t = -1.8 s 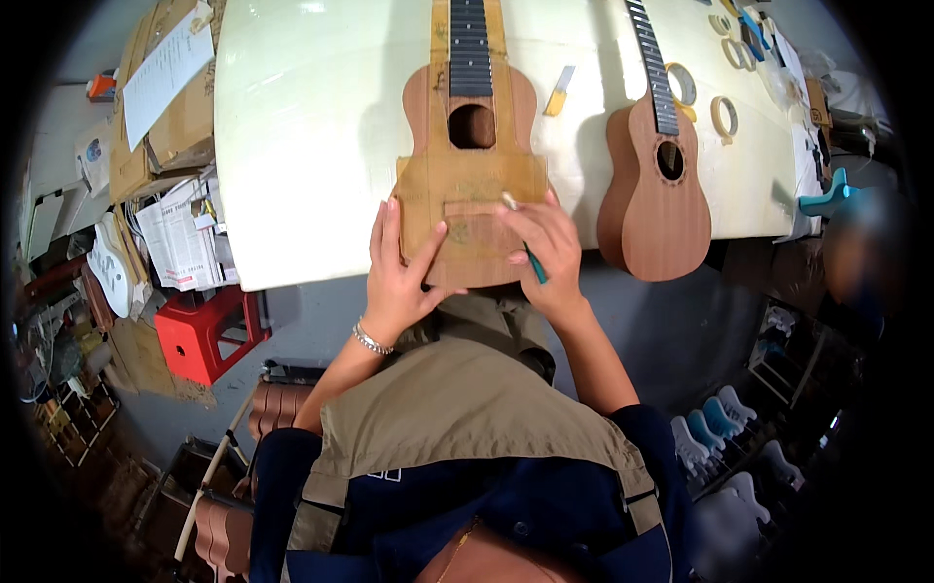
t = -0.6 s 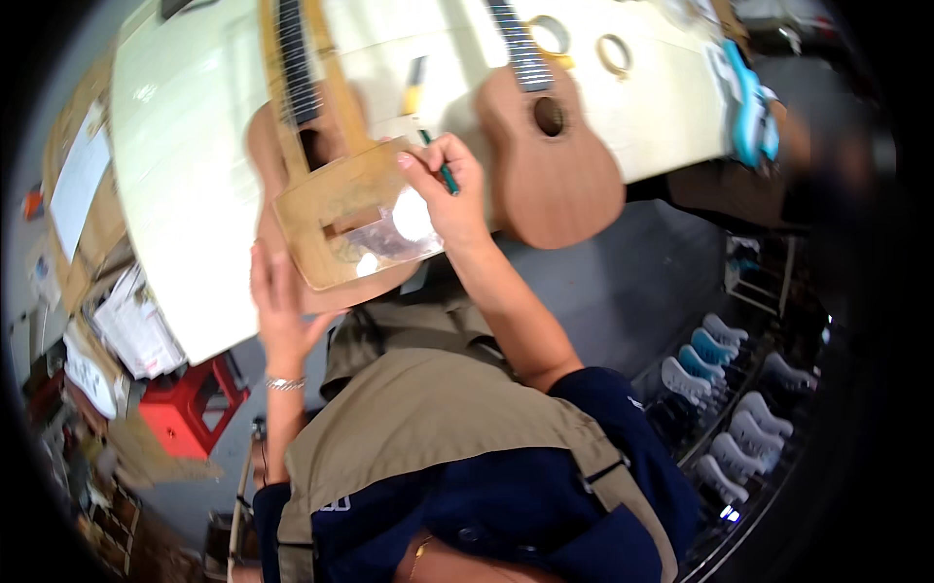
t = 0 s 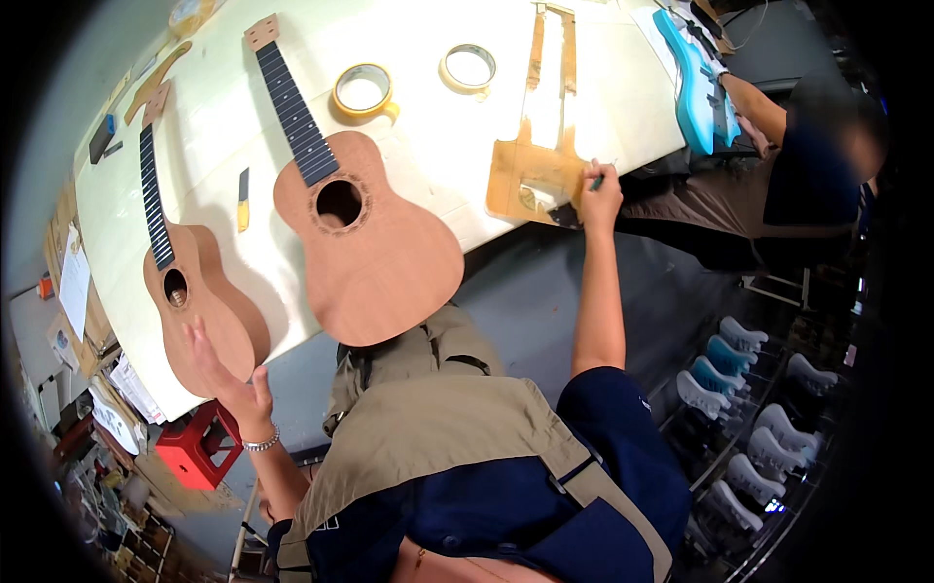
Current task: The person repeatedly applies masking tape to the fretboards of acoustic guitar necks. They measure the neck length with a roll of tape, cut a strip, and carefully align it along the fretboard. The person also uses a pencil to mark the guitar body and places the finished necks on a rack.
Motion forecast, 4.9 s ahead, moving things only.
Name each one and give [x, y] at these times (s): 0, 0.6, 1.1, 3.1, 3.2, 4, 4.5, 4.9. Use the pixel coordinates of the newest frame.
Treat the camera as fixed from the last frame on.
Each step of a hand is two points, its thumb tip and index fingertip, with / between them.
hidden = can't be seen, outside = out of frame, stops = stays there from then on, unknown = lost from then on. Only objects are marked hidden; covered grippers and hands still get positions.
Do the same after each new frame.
green pencil: [597, 182] [551, 129] stops
cream masking tape roll: [468, 67] [459, 59] [452, 205] [462, 216] [462, 215] [371, 273] [194, 366] [237, 343]
blade with yellow handle: [244, 200] [244, 200] [244, 200] [373, 276] [390, 279] [172, 312] [159, 349] [153, 370]
left hand: [262, 364]/[195, 328] [364, 319]/[309, 285] [397, 260]/[392, 254] [315, 249]/[306, 240] [363, 265]/[352, 255] [153, 298]/[156, 291] [213, 360]/[209, 347] [204, 352]/[198, 356]
right hand: [588, 174]/[593, 174] [449, 80]/[457, 79] [427, 234]/[443, 179] [427, 230]/[416, 221] [427, 231]/[415, 222] [352, 281]/[366, 239] [221, 359]/[211, 324] [255, 319]/[230, 306]

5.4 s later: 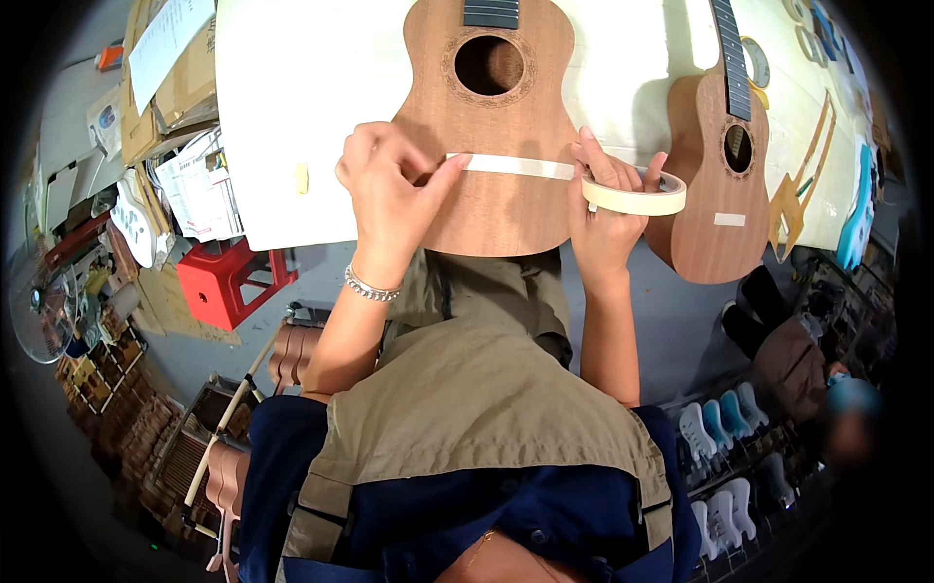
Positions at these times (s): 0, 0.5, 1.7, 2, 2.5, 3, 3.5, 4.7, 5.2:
wooden ukulele: [489, 66] [489, 66] [489, 66] [489, 66] [282, 113] [317, 168] [324, 154] stops
wooden ukulele: [737, 147] [737, 147] [737, 147] [737, 147] [704, 55] outside outside stops
cream masking tape roll: [633, 191] [635, 189] [784, 127] [784, 99] [790, 106] stops
yellow tape roll: [754, 64] [754, 64] [754, 64] [754, 64] [754, 64] [754, 64] [748, 102] [706, 155] [701, 159]
blade with yellow handle: [302, 172] [298, 164] [442, 127] [405, 75] [354, 14] stops
left hand: [449, 163]/[425, 156] [312, 165]/[294, 155] [423, 91]/[422, 98] outside [267, 73]/outside [446, 174]/[498, 147] [632, 160]/[636, 124] [348, 140]/[304, 123] [417, 161]/[366, 112]
right hand: [580, 171]/[582, 130] [583, 168]/[581, 134] [752, 138]/[768, 124] [774, 89]/[789, 70] outside [661, 3]/outside [736, 114]/[758, 82] [670, 141]/[724, 118] [659, 145]/[721, 122]

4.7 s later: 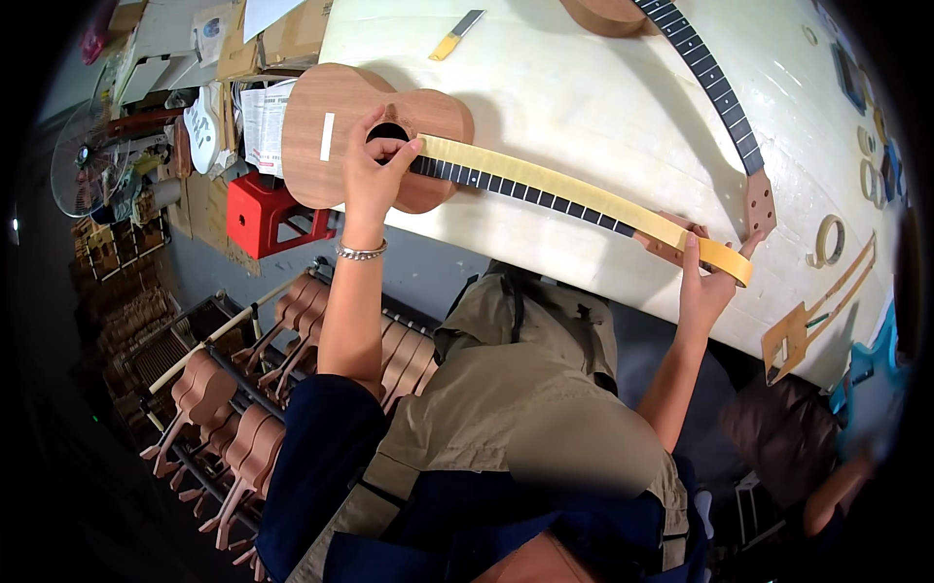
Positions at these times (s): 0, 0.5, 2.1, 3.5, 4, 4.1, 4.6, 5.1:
yellow tape roll: [721, 259] [714, 262] [664, 337] [693, 251] stops
blade with yellow handle: [455, 35] [455, 35] [619, 218] [590, 236] [590, 236] [590, 236] [610, 238] [603, 226]
left hand: [417, 142]/[387, 112] [466, 181]/[438, 125] [617, 232]/[617, 184] [424, 154]/[417, 140] [459, 200]/[415, 136] [459, 200]/[421, 138] [590, 268]/[604, 252] [595, 238]/[595, 222]
right hand: [692, 236]/[752, 230] [681, 236]/[748, 233] [597, 319]/[600, 301] [662, 223]/[699, 205] [655, 215]/[721, 206] [654, 215]/[724, 208] [681, 257]/[699, 202] [671, 245]/[683, 195]

